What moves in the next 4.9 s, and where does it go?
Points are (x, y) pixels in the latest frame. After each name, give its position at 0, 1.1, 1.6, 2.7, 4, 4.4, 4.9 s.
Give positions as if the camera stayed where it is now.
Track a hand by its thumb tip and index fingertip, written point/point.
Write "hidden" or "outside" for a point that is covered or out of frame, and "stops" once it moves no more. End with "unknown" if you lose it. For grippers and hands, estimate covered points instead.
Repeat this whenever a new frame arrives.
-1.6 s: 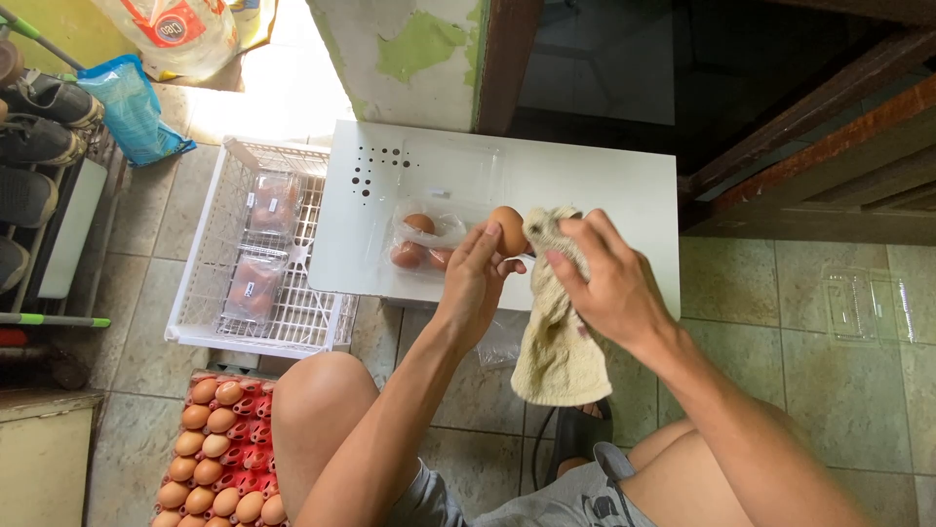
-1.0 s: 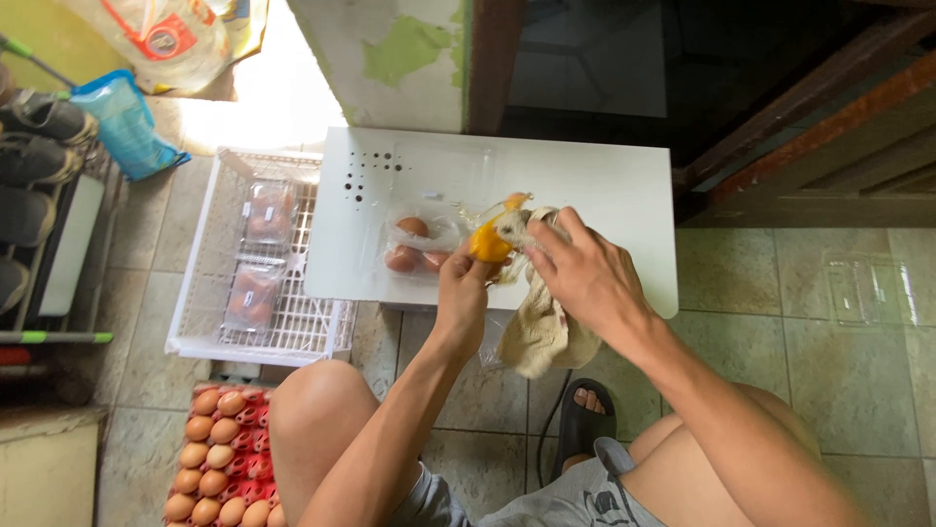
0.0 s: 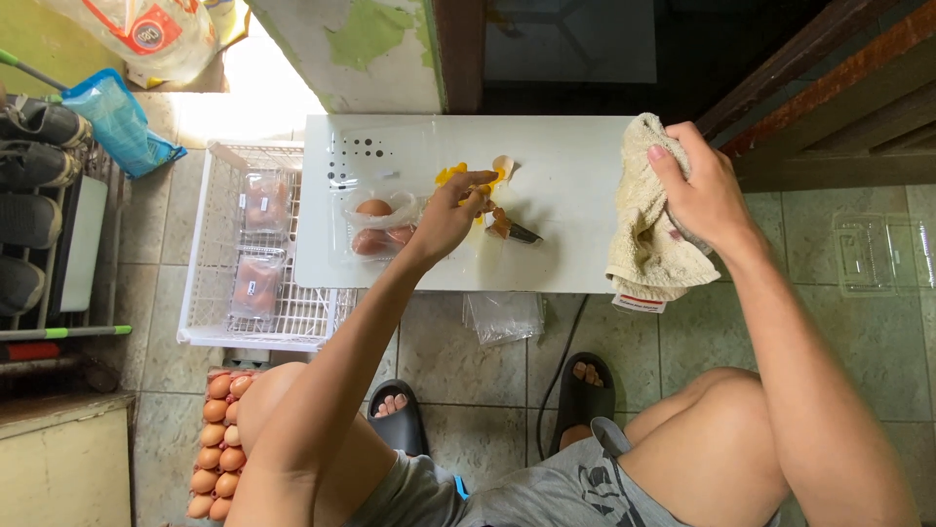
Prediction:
beige cloth: (649, 222) (630, 209) (630, 209) (630, 209) (686, 224) (672, 253) (567, 279)
small black and silver stapler: (522, 233) (526, 233) (562, 221) (571, 140) stops
left hand: (482, 188)/(495, 174) (509, 238)/(514, 225) (512, 224)/(516, 212) (523, 283)/(528, 265) (390, 179)/(397, 185) (498, 225)/(496, 208) (543, 188)/(565, 192)
right hand: (654, 150)/(655, 146) (529, 247)/(536, 237) (570, 236)/(568, 219) (576, 145)/(580, 129) (692, 194)/(713, 133) (673, 209)/(674, 144) (564, 246)/(558, 197)

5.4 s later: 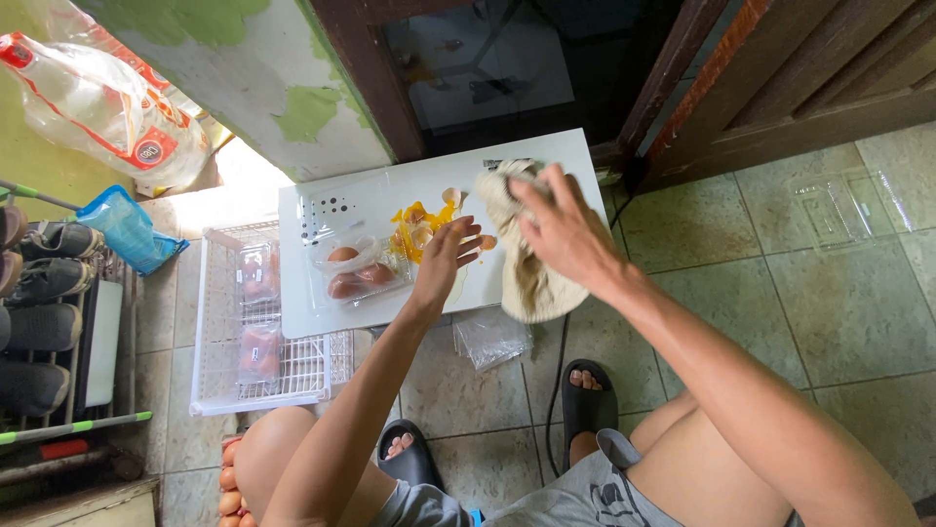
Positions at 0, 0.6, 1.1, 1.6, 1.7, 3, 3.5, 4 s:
beige cloth: (529, 256) (502, 255) (496, 250) (512, 216) (508, 216) (496, 212) (476, 231) (506, 219)
left hand: (458, 220)/(474, 218) (485, 231)/(473, 201) (503, 249)/(501, 218) (496, 270)/(509, 241) (494, 272)/(507, 247) (418, 208)/(467, 193) (425, 212)/(466, 193) (399, 209)/(439, 205)
right hand: (528, 219)/(503, 188) (512, 227)/(474, 201) (508, 227)/(468, 208) (535, 192)/(493, 170) (531, 195)/(487, 168) (521, 196)/(483, 170) (509, 232)/(471, 211) (561, 189)/(553, 159)

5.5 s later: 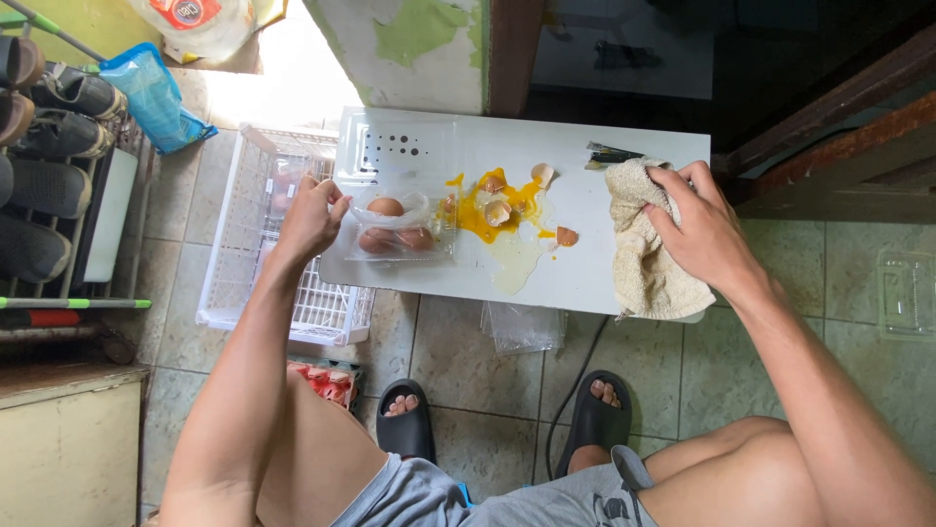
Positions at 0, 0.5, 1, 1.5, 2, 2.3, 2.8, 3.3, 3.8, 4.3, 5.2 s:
beige cloth: (648, 249) (639, 245) (633, 253) (602, 258) (599, 260) (603, 264) (613, 262) (653, 256) (650, 254) (662, 261) outside
clear plastic clamshell with three eggs: (393, 225) (379, 222) (374, 220) (377, 220) (377, 221) (376, 222) (379, 223) (375, 222) (378, 227) (375, 250) (667, 388)
left hand: (347, 197)/(343, 207) (335, 187)/(333, 195) (335, 180)/(335, 172) (345, 171)/(335, 172) (334, 153)/(323, 148) (342, 169)/(344, 143) (346, 202)/(312, 190) (336, 211)/(318, 217) (354, 213)/(344, 217) (338, 245)/(334, 239) (647, 362)/(663, 375)
right hand: (653, 207)/(647, 176) (643, 209)/(638, 177) (631, 215)/(615, 185) (598, 220)/(581, 192) (595, 225)/(577, 195) (596, 230)/(578, 201) (597, 224)/(581, 189) (647, 213)/(636, 177) (652, 213)/(630, 184) (651, 218)/(640, 179) outside

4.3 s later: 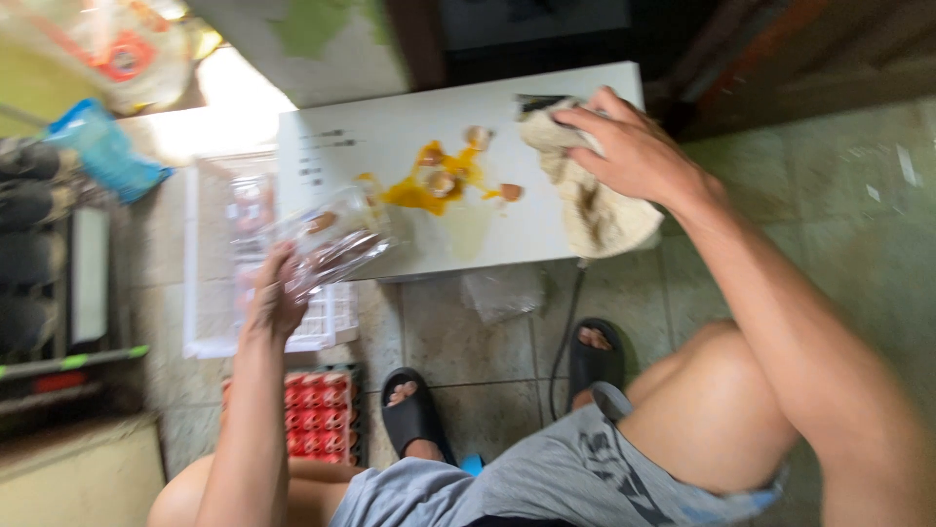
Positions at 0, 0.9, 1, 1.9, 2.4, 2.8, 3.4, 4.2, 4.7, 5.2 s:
beige cloth: (594, 190) (875, 210) (871, 219) (688, 194) (702, 171) (740, 192) (672, 182) (644, 211) (641, 209) (607, 215)
small black and silver stapler: (543, 104) (543, 104) (543, 104) (543, 104) (543, 104) (549, 99) (568, 105) (554, 127) (563, 137) (557, 136)
clear plastic clamshell with three eggs: (331, 244) (644, 318) (646, 299) (643, 275) (678, 259) stops
left hand: (294, 247)/(290, 243) (618, 297)/(637, 307) (626, 286)/(620, 288) (620, 256)/(590, 248) (587, 235)/(595, 234) (547, 114)/(543, 96) (575, 75)/(559, 93) (523, 106)/(538, 119) (531, 120)/(545, 129) (540, 115)/(551, 131)
right hand: (572, 150)/(555, 114) (908, 148)/outside (901, 163)/outside (691, 154)/(703, 111) (719, 123)/(730, 77) (745, 145)/(743, 101) (670, 137)/(650, 104) (643, 168)/(612, 154) (642, 160)/(617, 149) (608, 178)/(591, 138)

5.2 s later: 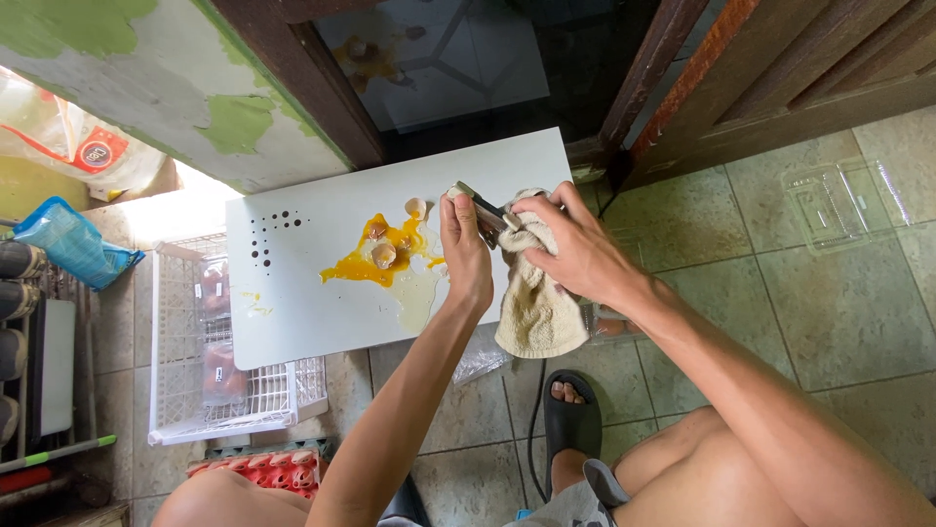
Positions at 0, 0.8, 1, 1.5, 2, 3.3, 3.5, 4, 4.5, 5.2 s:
beige cloth: (537, 285) (526, 252) (514, 248) (482, 225) (512, 252) (534, 282) (548, 286) (553, 257) (548, 291) (508, 334)
small black and silver stapler: (483, 212) (475, 251) (478, 254) (423, 232) (420, 233) (452, 258) (463, 238) (463, 242) (469, 259) (460, 267)
left hand: (463, 196)/(477, 209) (479, 246)/(476, 217) (471, 237)/(483, 232) (440, 229)/(448, 222) (427, 224)/(444, 225) (473, 248)/(481, 222) (413, 223)/(455, 229) (447, 244)/(480, 278) (462, 257)/(479, 277) (445, 259)/(479, 245)
right hand: (533, 250)/(513, 213) (511, 223)/(497, 207) (502, 219)/(487, 201) (485, 258)/(471, 258) (503, 266)/(479, 250) (509, 240)/(506, 246) (528, 239)/(531, 246) (558, 203)/(550, 169) (547, 235)/(518, 223) (493, 318)/(480, 304)

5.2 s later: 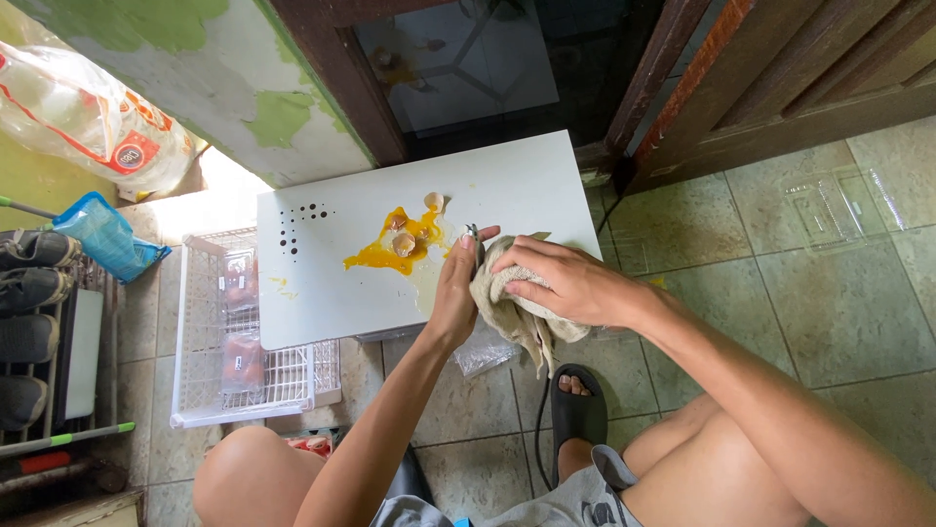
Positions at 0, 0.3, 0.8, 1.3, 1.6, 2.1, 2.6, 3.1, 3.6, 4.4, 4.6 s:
beige cloth: (521, 300) (540, 278) (564, 320) (625, 256) (591, 233) (482, 251) (465, 272) (525, 331) (584, 285) (573, 232) (588, 228)
small black and silver stapler: (475, 246) (472, 259) (454, 223) (532, 178) (526, 185) stops
left hand: (462, 237)/(492, 228) (460, 232)/(493, 220) (437, 204)/(455, 198) (541, 184)/(521, 168) (565, 251)/(562, 178) (468, 227)/(484, 247) (439, 263)/(457, 285) (511, 333)/(517, 296) (468, 333)/(510, 302) (143, 265)/(204, 259) (127, 281)/(136, 294)
right hand: (507, 284)/(494, 275) (528, 224)/(516, 204) (558, 279)/(542, 279) (657, 207)/(637, 200) (620, 198)/(597, 185) (475, 261)/(511, 232) (473, 259)/(461, 190) (553, 301)/(499, 244) (593, 292)/(568, 217) (573, 230)/(581, 162) (584, 219)/(598, 155)

